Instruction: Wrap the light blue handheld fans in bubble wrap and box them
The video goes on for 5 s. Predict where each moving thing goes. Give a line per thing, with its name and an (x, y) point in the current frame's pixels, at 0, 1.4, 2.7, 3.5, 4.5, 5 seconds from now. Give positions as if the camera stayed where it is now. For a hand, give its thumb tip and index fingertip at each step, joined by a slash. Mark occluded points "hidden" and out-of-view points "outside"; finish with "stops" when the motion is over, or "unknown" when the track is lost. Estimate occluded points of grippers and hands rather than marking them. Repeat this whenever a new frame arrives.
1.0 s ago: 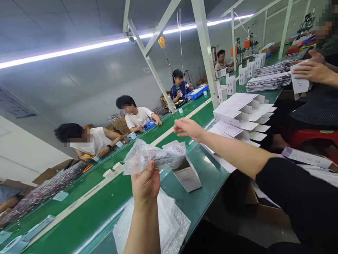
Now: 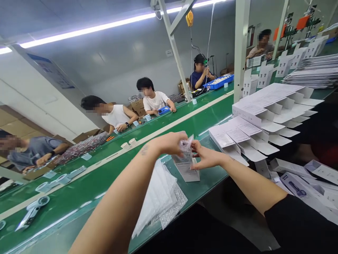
small white product box: (187, 167) (136, 146) (112, 204) stops
right hand: (193, 168)/(189, 147) (143, 151)/(146, 144) outside outside outside outside

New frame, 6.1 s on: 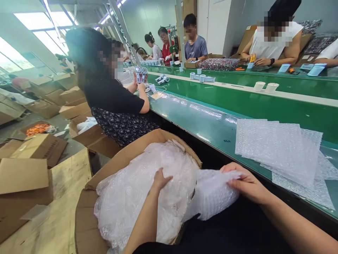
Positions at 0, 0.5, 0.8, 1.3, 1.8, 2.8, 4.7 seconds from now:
thick bunch of bubble wrap bags: (212, 193) (220, 181) (217, 188) (221, 180) (216, 181) (208, 186) (211, 186)
left hand: (173, 174)/(168, 171) (161, 167)/(163, 166) (183, 169)/(180, 160) (207, 168)/(203, 172) (234, 222)/(232, 223) (167, 165)/(167, 164) (199, 159)/(196, 152)
right hand: (227, 180)/(222, 173) (223, 164)/(220, 163) (216, 165)/(211, 160) (223, 161)/(218, 159) (222, 152)/(211, 164) (209, 173)/(206, 166) (217, 168)/(209, 164)

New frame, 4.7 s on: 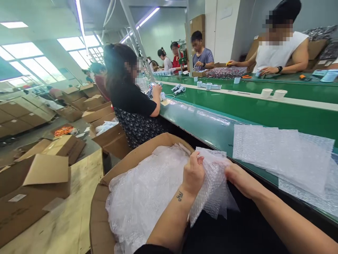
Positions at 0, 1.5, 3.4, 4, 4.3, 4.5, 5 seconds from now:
thick bunch of bubble wrap bags: (212, 183) (224, 168) (215, 188) (216, 190) (221, 174) (218, 175) (219, 186)
left hand: (202, 158)/(199, 152) (202, 182)/(204, 168) unknown
right hand: (217, 166)/(211, 164) (224, 150)/(222, 148) (219, 155)/(217, 158) (221, 161)/(220, 159) (227, 153)/(228, 152) (222, 159)/(224, 156) (222, 166)/(223, 163)

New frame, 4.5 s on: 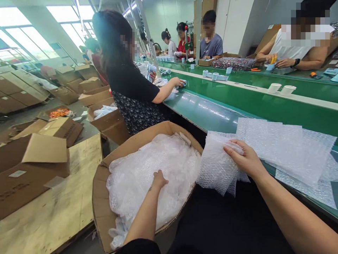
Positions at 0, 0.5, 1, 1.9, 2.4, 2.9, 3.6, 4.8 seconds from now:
thick bunch of bubble wrap bags: (219, 163) (217, 171) (214, 176) (218, 181) (221, 179) (228, 186) (235, 185) (273, 152)
left hand: (168, 185)/(162, 174) (153, 184)/(149, 185) (217, 189)/(221, 191) (216, 210)/(218, 215) (162, 160)/(163, 160) (196, 144)/(192, 139) (307, 147)/(286, 154) (300, 139)/(297, 131)
right hand: (225, 148)/(226, 146) (225, 154)/(225, 153) (230, 150)/(223, 150) (225, 149)/(223, 151) (222, 150)/(224, 153) (260, 177)/(251, 169) outside/(334, 202) unknown

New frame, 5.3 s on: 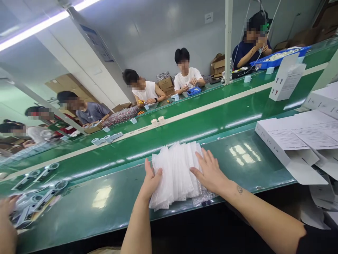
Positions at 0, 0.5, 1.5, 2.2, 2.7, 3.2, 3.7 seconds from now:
thick bunch of bubble wrap bags: (177, 174) (192, 161) (197, 153) stops
left hand: (160, 167)/(146, 159) (181, 159)/(180, 153) outside outside outside outside outside
right hand: (190, 169)/(196, 153) (199, 163)/(194, 147) outside outside outside outside outside

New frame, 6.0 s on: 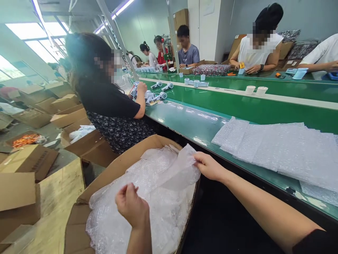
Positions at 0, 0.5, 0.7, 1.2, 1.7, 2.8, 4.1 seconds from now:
small bunch of bubble wrap bags: (181, 169) (183, 174) (183, 172) (188, 172) (192, 188) (178, 178) (187, 208)
right hand: (193, 164)/(190, 168) (188, 181)/(190, 168) (192, 168)/(199, 167) (189, 174)/(190, 168) (191, 173)/(190, 175) (186, 152)/(183, 168) (193, 200)/(190, 187)

